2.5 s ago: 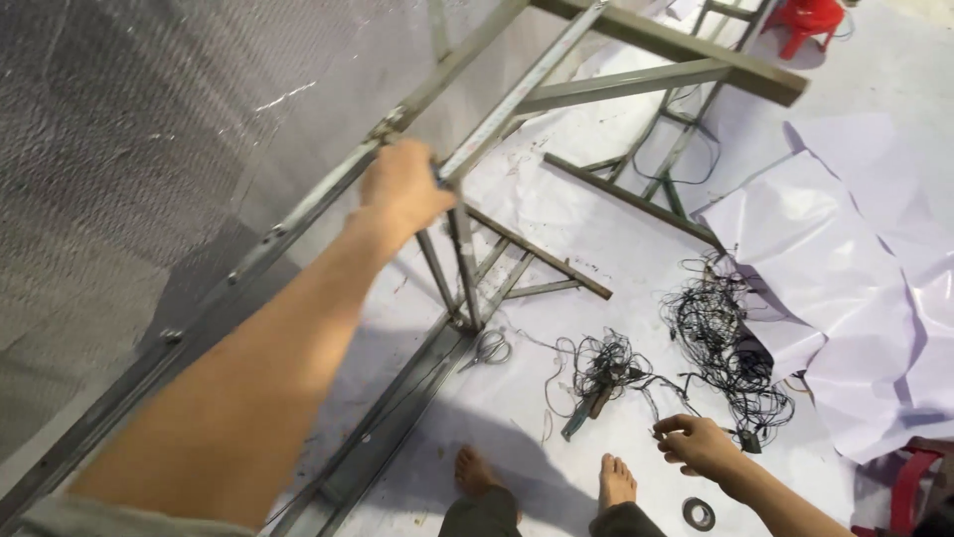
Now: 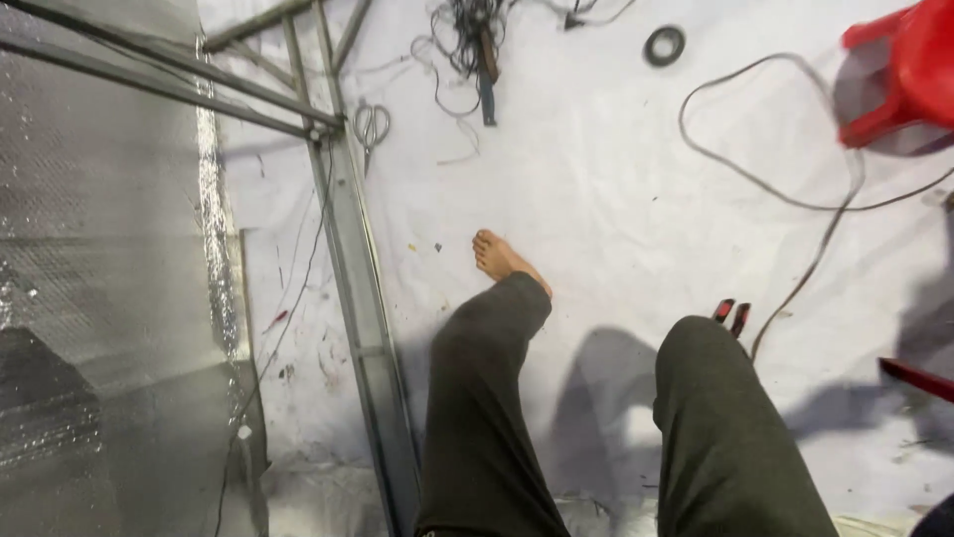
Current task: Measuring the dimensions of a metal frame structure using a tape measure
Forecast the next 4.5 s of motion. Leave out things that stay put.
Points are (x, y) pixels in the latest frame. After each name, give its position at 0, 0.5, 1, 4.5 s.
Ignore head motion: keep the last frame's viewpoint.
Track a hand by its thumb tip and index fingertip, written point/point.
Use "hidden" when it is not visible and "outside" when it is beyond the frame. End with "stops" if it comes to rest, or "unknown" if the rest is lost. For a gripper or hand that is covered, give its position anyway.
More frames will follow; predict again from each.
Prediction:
blue and black tape measure: hidden hidden outside (112, 285)
slim silver pen: hidden hidden (687, 93) outside
left hand: (387, 243)/(374, 228) (480, 254)/(471, 243) outside outside

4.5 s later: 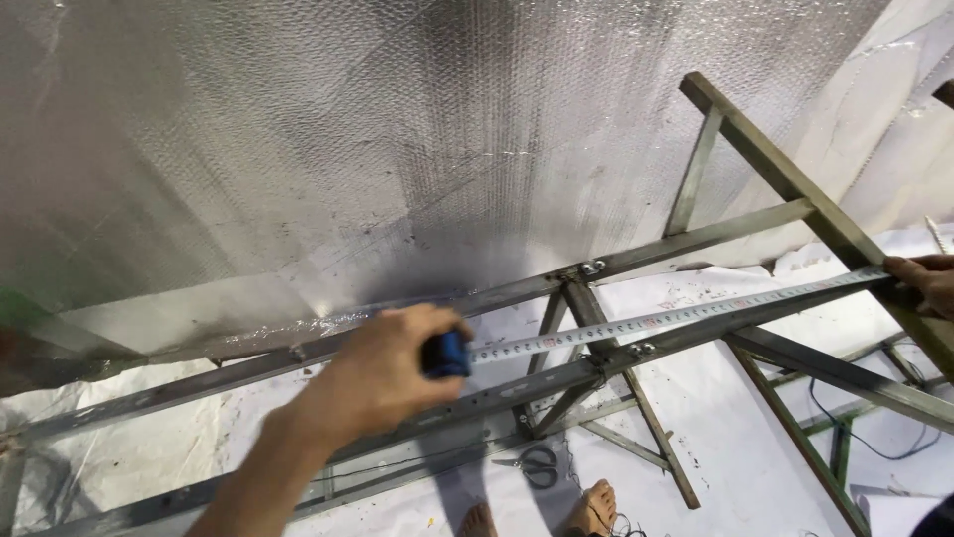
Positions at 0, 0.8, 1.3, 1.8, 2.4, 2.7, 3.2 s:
blue and black tape measure: (446, 354) (691, 319) (737, 314) (609, 339) (554, 371) (561, 377) (571, 374)
left hand: (456, 394)/(468, 341) (699, 342)/(725, 294) (736, 334)/(754, 299) (629, 365)/(649, 318) (558, 397)/(583, 352) (553, 396)/(578, 357) (541, 392)/(572, 354)

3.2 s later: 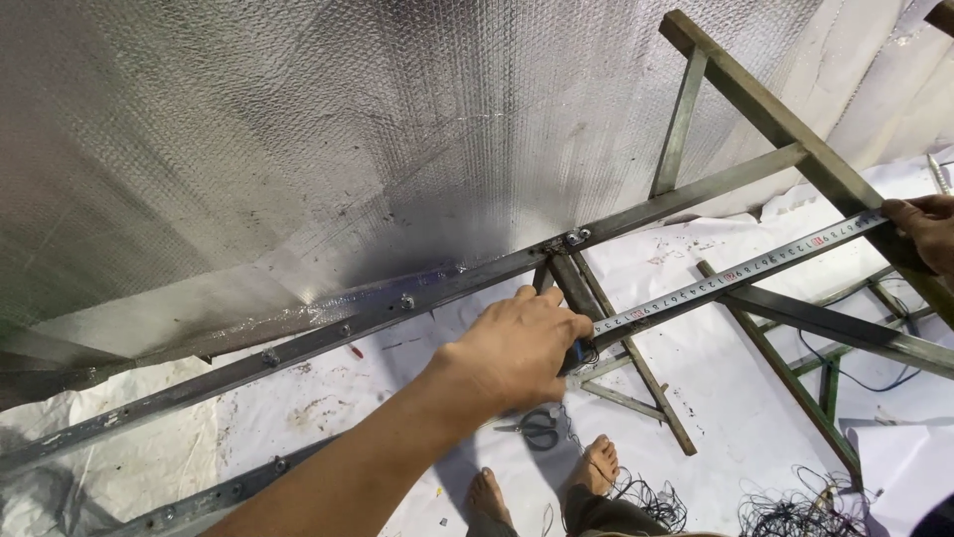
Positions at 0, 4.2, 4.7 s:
blue and black tape measure: (577, 349) (585, 317) (588, 311)
slim silver pen: (939, 178) (943, 112) (861, 278)
left hand: (549, 380)/(579, 336) (545, 358)/(573, 325) (546, 367)/(581, 317)
right hand: (893, 202)/(897, 206) (851, 206)/(902, 115) (809, 278)/(775, 266)

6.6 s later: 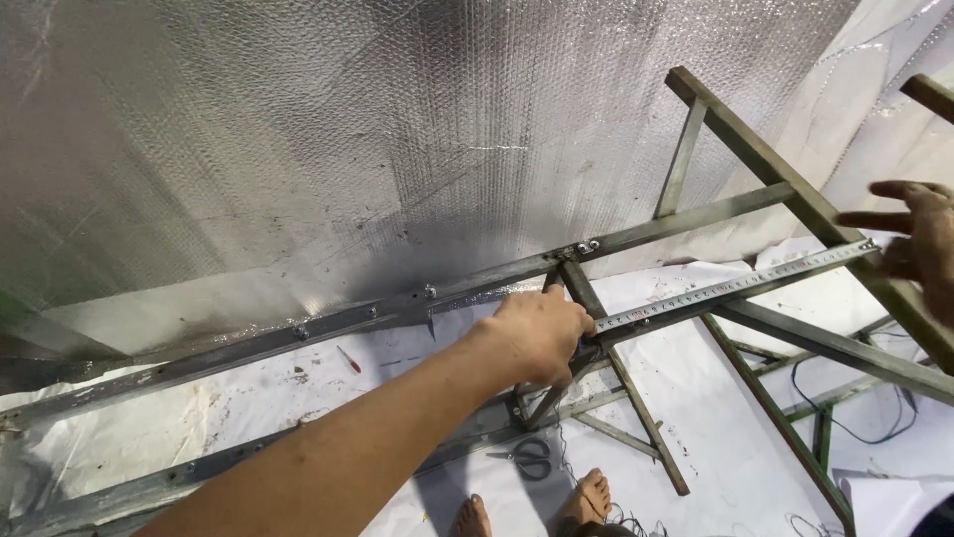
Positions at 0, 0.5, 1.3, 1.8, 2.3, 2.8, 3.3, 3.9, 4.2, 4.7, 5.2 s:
slim silver pen: (794, 272) (692, 298) (698, 297) (695, 294) (691, 291) (689, 289) (687, 286) stops
left hand: (555, 380)/(587, 332) (566, 364)/(582, 331) stops
right hand: (909, 194)/(870, 188) (617, 294)/(630, 309) (618, 296)/(636, 314) (617, 294)/(635, 312) (615, 293)/(635, 312) (615, 298)/(634, 315) (616, 296)/(636, 315) (621, 293)/(634, 312) (621, 292)/(634, 311) (612, 288)/(630, 308) (615, 294)/(634, 315)

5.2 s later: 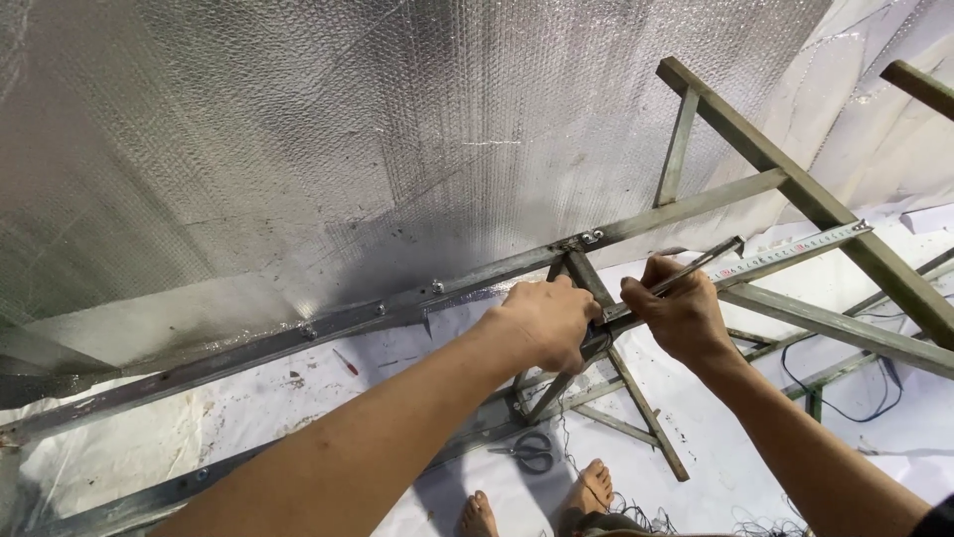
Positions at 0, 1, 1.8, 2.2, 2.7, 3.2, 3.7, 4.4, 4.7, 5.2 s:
slim silver pen: (684, 272) (679, 272) (706, 267) (714, 295) (737, 334) (698, 284) (695, 290) (693, 286) (695, 287) (721, 386)
right hand: (617, 285)/(636, 306) (613, 281)/(631, 301) (644, 256)/(641, 269) (667, 251)/(649, 254) (702, 291)/(684, 309) (623, 283)/(636, 299) (626, 288)/(639, 301) (612, 287)/(632, 299) (613, 287)/(633, 299) (696, 389)/(692, 438)

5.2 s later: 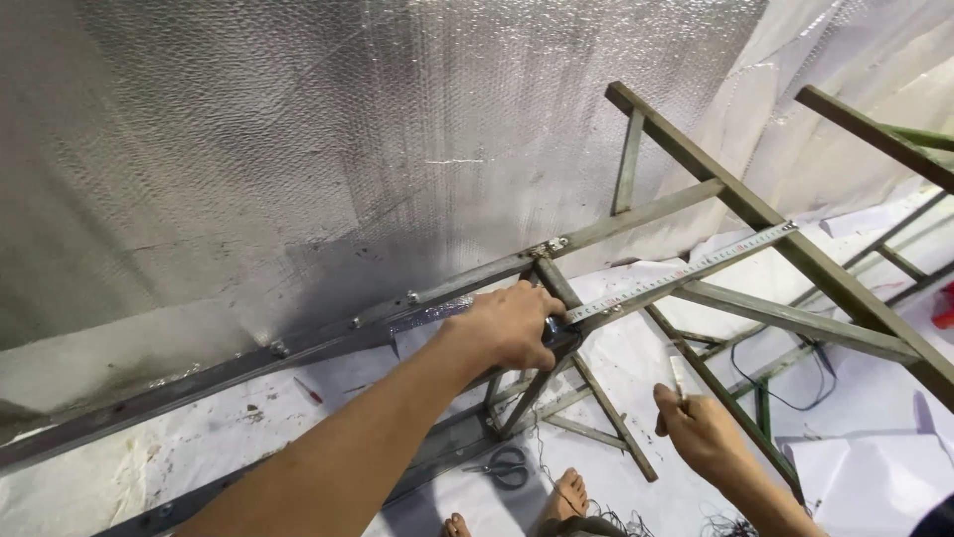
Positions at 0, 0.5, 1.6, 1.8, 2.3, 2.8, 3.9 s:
blue and black tape measure: (552, 327) (549, 333) (533, 349) (528, 340) (490, 283) (462, 186) (525, 147)
slim silver pen: (680, 382) (731, 334) (804, 222) (812, 227) (906, 240) (912, 353) outside
left hand: (540, 365)/(562, 318) (535, 371)/(556, 322) (578, 359)/(591, 327) (578, 346)/(588, 316) (537, 286)/(562, 261) (472, 220)/(510, 180) (513, 169)/(537, 147)
right hand: (657, 386)/(658, 434) (720, 353)/(707, 368) (776, 245)/(785, 250) (779, 251)/(789, 257) (865, 253)/(856, 278) (892, 331)/(873, 340) outside/(944, 407)

